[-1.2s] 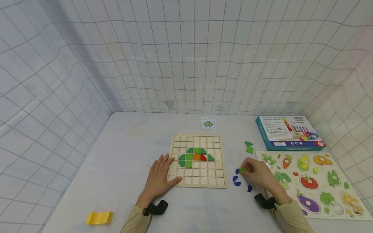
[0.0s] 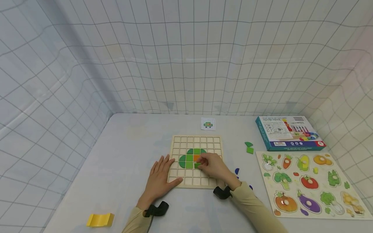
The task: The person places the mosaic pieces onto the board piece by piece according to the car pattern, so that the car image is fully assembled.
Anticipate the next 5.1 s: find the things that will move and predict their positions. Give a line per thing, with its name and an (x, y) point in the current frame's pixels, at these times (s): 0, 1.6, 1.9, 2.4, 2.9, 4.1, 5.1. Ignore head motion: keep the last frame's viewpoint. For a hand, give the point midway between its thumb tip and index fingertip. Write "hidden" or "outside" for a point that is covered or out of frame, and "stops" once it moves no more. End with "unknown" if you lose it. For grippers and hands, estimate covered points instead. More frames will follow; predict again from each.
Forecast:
light green square tile: (250, 150) (250, 150) (250, 150) (250, 150) hidden (246, 154) (241, 158)
right hand: (192, 165) (191, 164) (192, 164) (215, 153) (239, 151) (240, 155) (234, 159)

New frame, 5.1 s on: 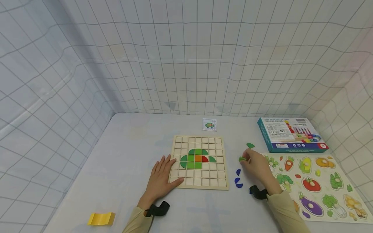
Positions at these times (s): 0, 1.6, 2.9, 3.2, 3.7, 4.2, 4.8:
light green square tile: (242, 159) (206, 166) stops
right hand: (235, 160) (201, 165) (201, 166) (202, 166) (217, 158) (241, 144) (245, 145)

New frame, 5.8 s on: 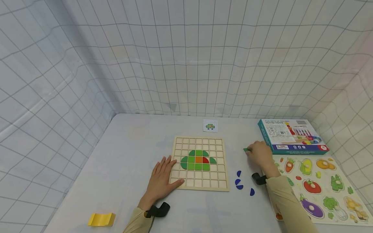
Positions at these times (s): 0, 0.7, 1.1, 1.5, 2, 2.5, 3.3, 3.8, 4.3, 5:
dark green quarter-circle tile: (247, 150) (244, 153) (243, 154) (236, 154) (221, 163) (214, 167) stops
right hand: (242, 151) (239, 154) (236, 154) (228, 155) (215, 163) (210, 166) (208, 166) (208, 168) (209, 168) (225, 167)

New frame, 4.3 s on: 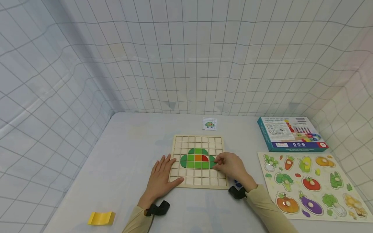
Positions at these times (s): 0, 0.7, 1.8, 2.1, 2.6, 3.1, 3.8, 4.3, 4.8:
blue semicircle tile: (238, 172) (238, 172) (238, 171) (238, 171) (237, 171) (224, 169) (194, 171) (189, 171) (189, 171)
right hand: (208, 166) (224, 165) (232, 171) (233, 172) (231, 172) (218, 171) (190, 172) (184, 172) (183, 172)

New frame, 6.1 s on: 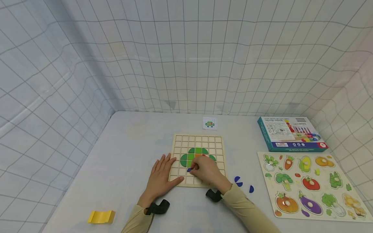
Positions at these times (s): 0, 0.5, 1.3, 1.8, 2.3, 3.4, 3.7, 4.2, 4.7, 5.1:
blue semicircle tile: (237, 179) (237, 179) (237, 179) (237, 179) (235, 178) (234, 172) (226, 172) (208, 173) (195, 173) (192, 173)
right hand: (185, 171) (183, 171) (207, 169) (231, 179) (230, 178) (225, 173) (218, 174) (200, 176) (190, 175) (186, 175)

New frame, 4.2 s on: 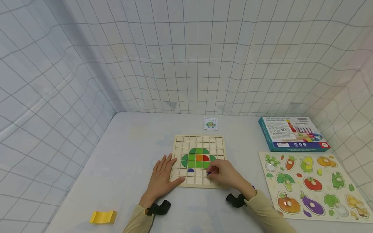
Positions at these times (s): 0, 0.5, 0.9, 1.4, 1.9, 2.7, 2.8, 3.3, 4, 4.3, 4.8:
blue semicircle tile: (209, 173) (196, 173) (193, 173) stops
right hand: (201, 176) (191, 175) (187, 175) (184, 174) (184, 174) (186, 174) (189, 172) (221, 167) (236, 181) (234, 185) (234, 186)

